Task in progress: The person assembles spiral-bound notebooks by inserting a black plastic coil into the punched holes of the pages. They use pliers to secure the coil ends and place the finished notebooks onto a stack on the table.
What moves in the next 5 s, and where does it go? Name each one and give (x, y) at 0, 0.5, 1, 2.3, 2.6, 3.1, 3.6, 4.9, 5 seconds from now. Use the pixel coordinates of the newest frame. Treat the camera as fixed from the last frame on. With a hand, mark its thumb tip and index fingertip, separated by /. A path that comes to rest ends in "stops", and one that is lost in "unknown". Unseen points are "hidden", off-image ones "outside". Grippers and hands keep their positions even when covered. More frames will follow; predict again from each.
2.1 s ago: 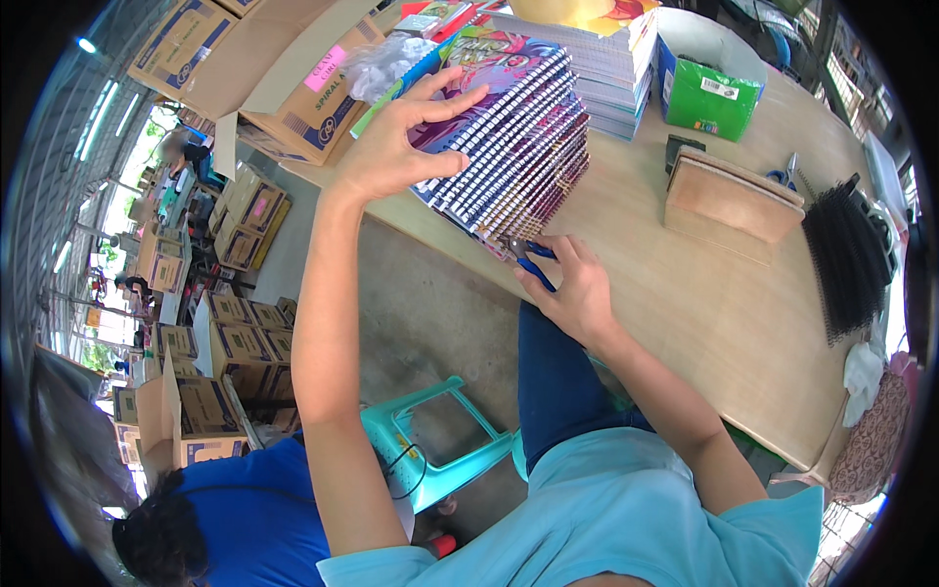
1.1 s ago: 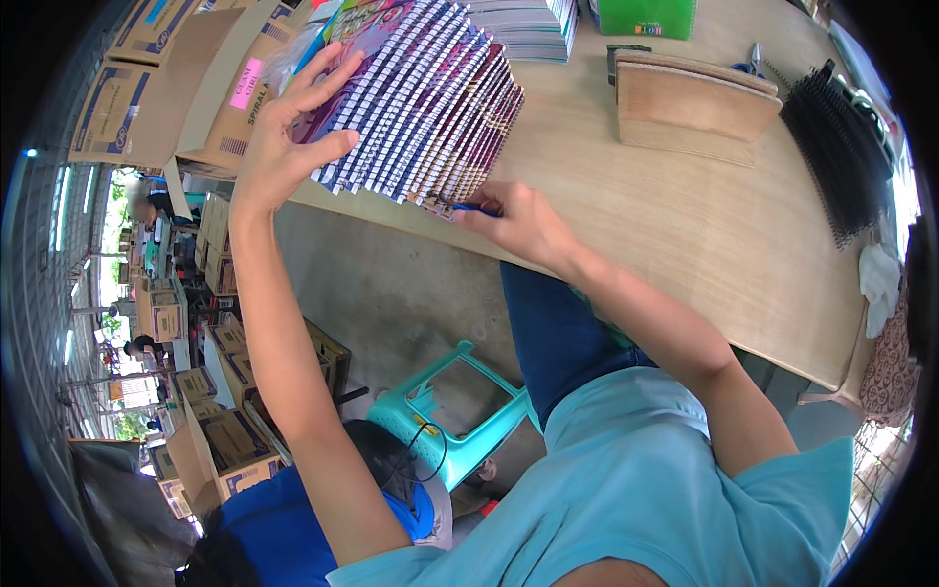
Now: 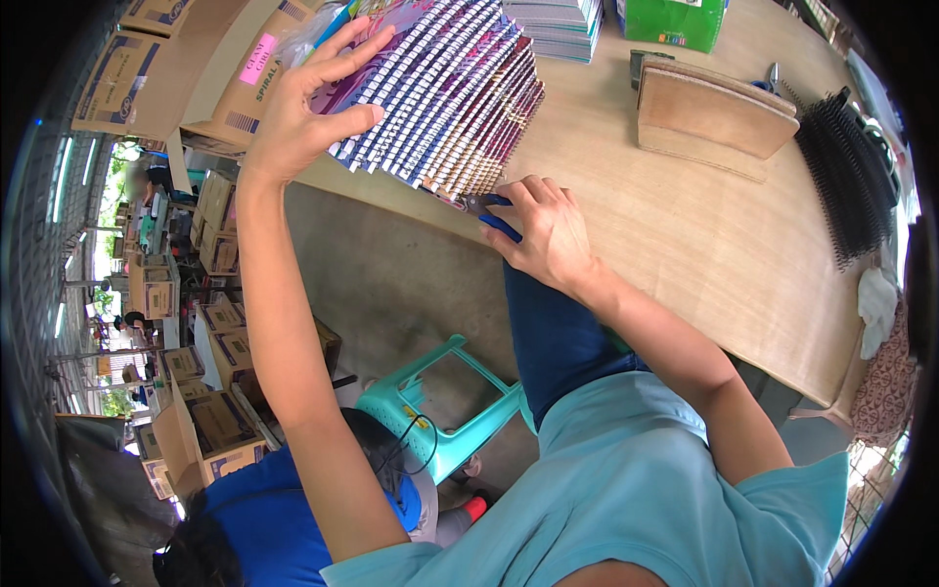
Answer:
blue-handled pliers: (493, 211) (502, 212) (495, 215) (503, 210) (506, 209) (507, 198) (491, 208) (630, 184) (630, 184)
right hand: (490, 225)/(501, 191) (498, 227)/(509, 192) (501, 227)/(507, 199) (503, 216)/(519, 204) (513, 218)/(519, 191) (513, 204)/(526, 190) (505, 212)/(520, 200) (553, 30)/(536, 52) (593, 56)/(576, 69)

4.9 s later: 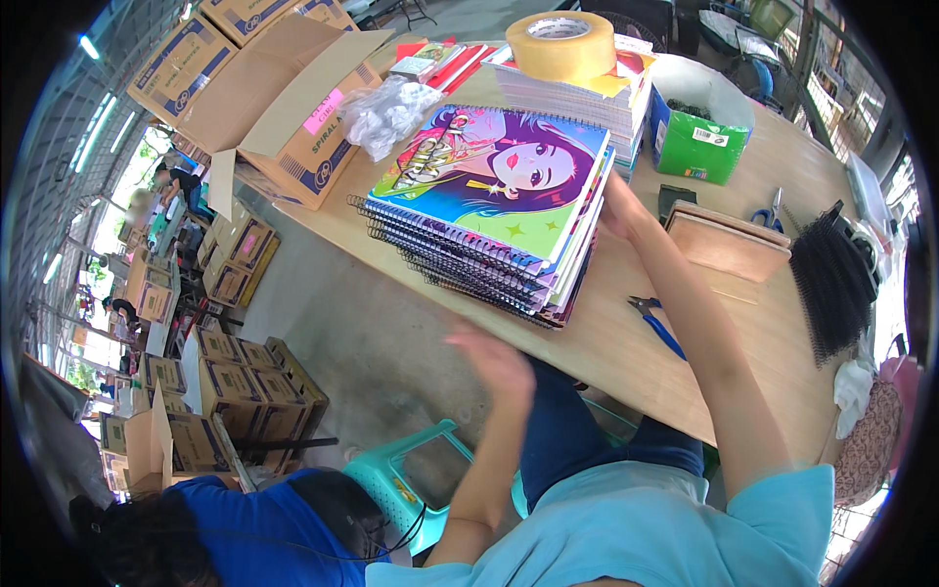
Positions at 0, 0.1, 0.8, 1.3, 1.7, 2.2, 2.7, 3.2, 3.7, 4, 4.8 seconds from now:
stack of spiral notebooks with colorful covers: (491, 198) (491, 198) (471, 188) (474, 195) (490, 212) stops
blue-handled pliers: (656, 317) (656, 317) (656, 317) (656, 317) (651, 308) (649, 341) (554, 328) (536, 322) (537, 320) stops
left hand: (438, 328)/(449, 292) (362, 292)/(383, 269) (412, 293)/(454, 262) (519, 301)/(490, 310) (532, 278)/(480, 281) (540, 300)/(507, 285) (516, 323)/(484, 305) (504, 321)/(484, 312) (502, 317)/(487, 311) stops
right hand: (602, 158)/(579, 172) (635, 193)/(613, 195) (549, 140)/(530, 159) (662, 347)/(669, 298) (663, 305)/(662, 272) (641, 332)/(650, 296) (543, 337)/(562, 304) (525, 333)/(542, 301) (528, 336)/(547, 310) (526, 329)/(548, 300) (528, 328)/(548, 295)

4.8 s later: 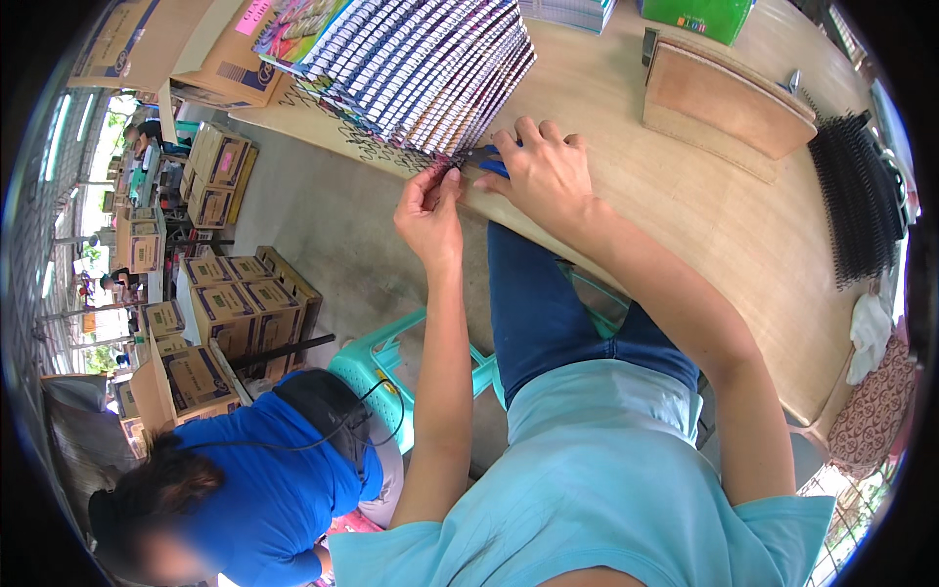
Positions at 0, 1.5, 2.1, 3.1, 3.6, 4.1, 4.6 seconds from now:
blue-handled pliers: (486, 160) (473, 156) (470, 158) (461, 158) (815, 86) (504, 148) (467, 152)
black coil offcuts: hidden (429, 167) (423, 168) (420, 173) outside hidden hidden
left hand: (453, 170)/(442, 166) (435, 167)/(427, 160) (429, 168)/(419, 159) (432, 171)/(421, 161) outside (440, 193)/(393, 184) (423, 163)/(408, 157)
right hand: (485, 184)/(508, 147) (471, 183)/(501, 148) (464, 181)/(499, 149) (467, 179)/(494, 147) (769, 69)/(764, 67) (509, 170)/(522, 125) (475, 171)/(492, 132)

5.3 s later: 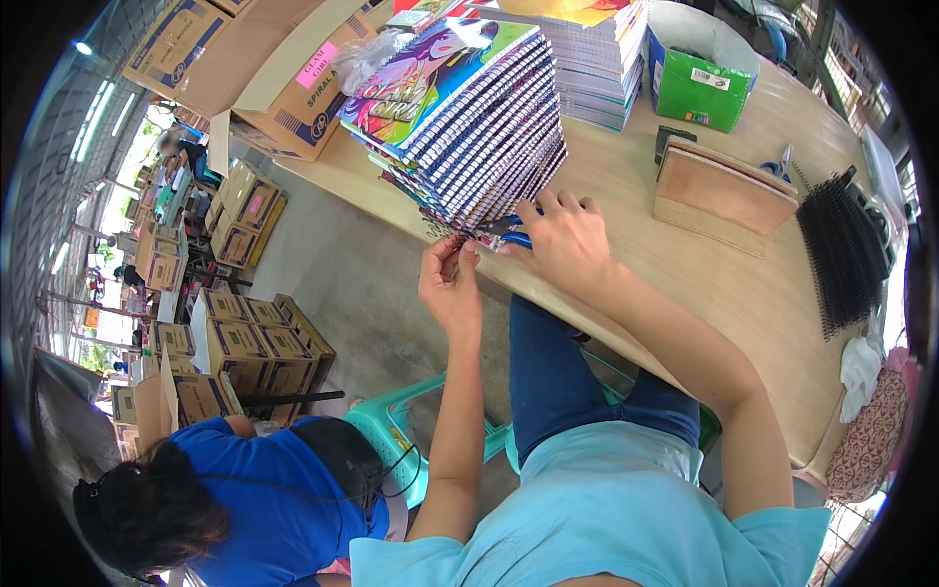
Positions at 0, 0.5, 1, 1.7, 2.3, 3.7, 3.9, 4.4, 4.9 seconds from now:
blue-handled pliers: (509, 230) (509, 233) (502, 232) (494, 226) (510, 216) (490, 213) (483, 215) (492, 229) (801, 161)
black coil offcuts: hidden (450, 260) (449, 251) (438, 249) (440, 240) (430, 242) (431, 240) (426, 242) hidden
left hand: (465, 243)/(455, 238) (468, 243)/(457, 237) (458, 239)/(453, 236) (444, 232)/(445, 232) (449, 225)/(444, 229) (440, 222)/(435, 219) (440, 224)/(435, 220) (431, 230)/(443, 235) (676, 0)/(665, 3)
right hand: (507, 249)/(530, 215) (506, 252)/(530, 220) (502, 250)/(525, 221) (492, 246)/(519, 214) (505, 238)/(532, 206) (485, 237)/(513, 195) (481, 238)/(511, 201) (479, 251)/(511, 224) (796, 144)/(774, 134)

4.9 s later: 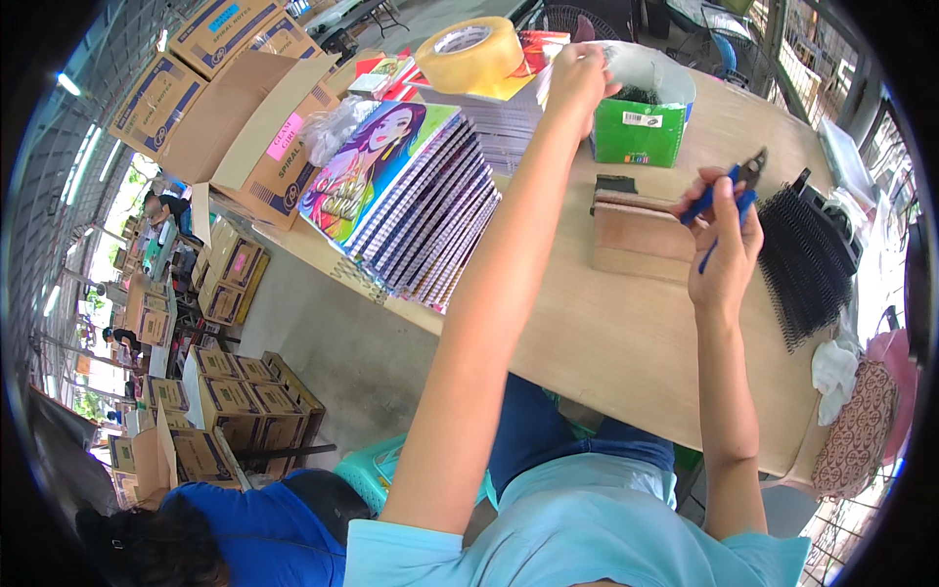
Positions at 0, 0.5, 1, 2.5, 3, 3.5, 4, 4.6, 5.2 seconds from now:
blue-handled pliers: (728, 197) (494, 272) (453, 280) (428, 266) (428, 258) (427, 245) (420, 244) (416, 243) (401, 247)
left hand: (604, 52)/(596, 54) (425, 306)/(381, 302) (399, 275)/(378, 267) (386, 282)/(377, 272) (379, 270)/(374, 261) (369, 264)/(365, 257) (363, 264)/(359, 255) (355, 264)/(350, 256) (351, 260)/(343, 249)
right hand: (721, 182)/(700, 175) (494, 284)/(514, 256) (451, 299)/(470, 266) (427, 288)/(453, 254) (425, 279)/(452, 242) (423, 268)/(450, 231) (414, 265)/(441, 229) (411, 266)/(437, 227) (399, 272)/(426, 233)

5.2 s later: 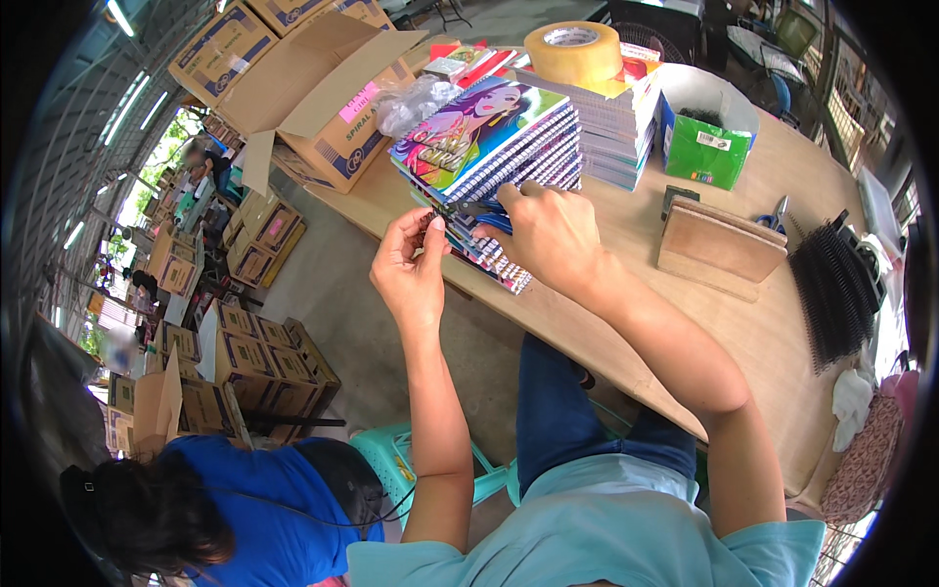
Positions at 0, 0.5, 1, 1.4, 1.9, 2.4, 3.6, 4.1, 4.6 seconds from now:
blue-handled pliers: (489, 216) (789, 239) (576, 240) (497, 228) (511, 256) (514, 260) (507, 233) (522, 255) (520, 265)
left hand: (436, 220)/(427, 208) (676, 115)/(664, 105) (537, 117)/(536, 70) (500, 181)/(510, 126) (503, 182)/(512, 126) unknown
right hand: (484, 239)/(515, 206) (811, 249)/(771, 195) (579, 261)/(594, 221) (492, 251)/(512, 212) (493, 246)/(501, 241) (500, 246)/(504, 251) (501, 254)/(527, 229) (503, 232)/(514, 246) (504, 254)/(518, 258)

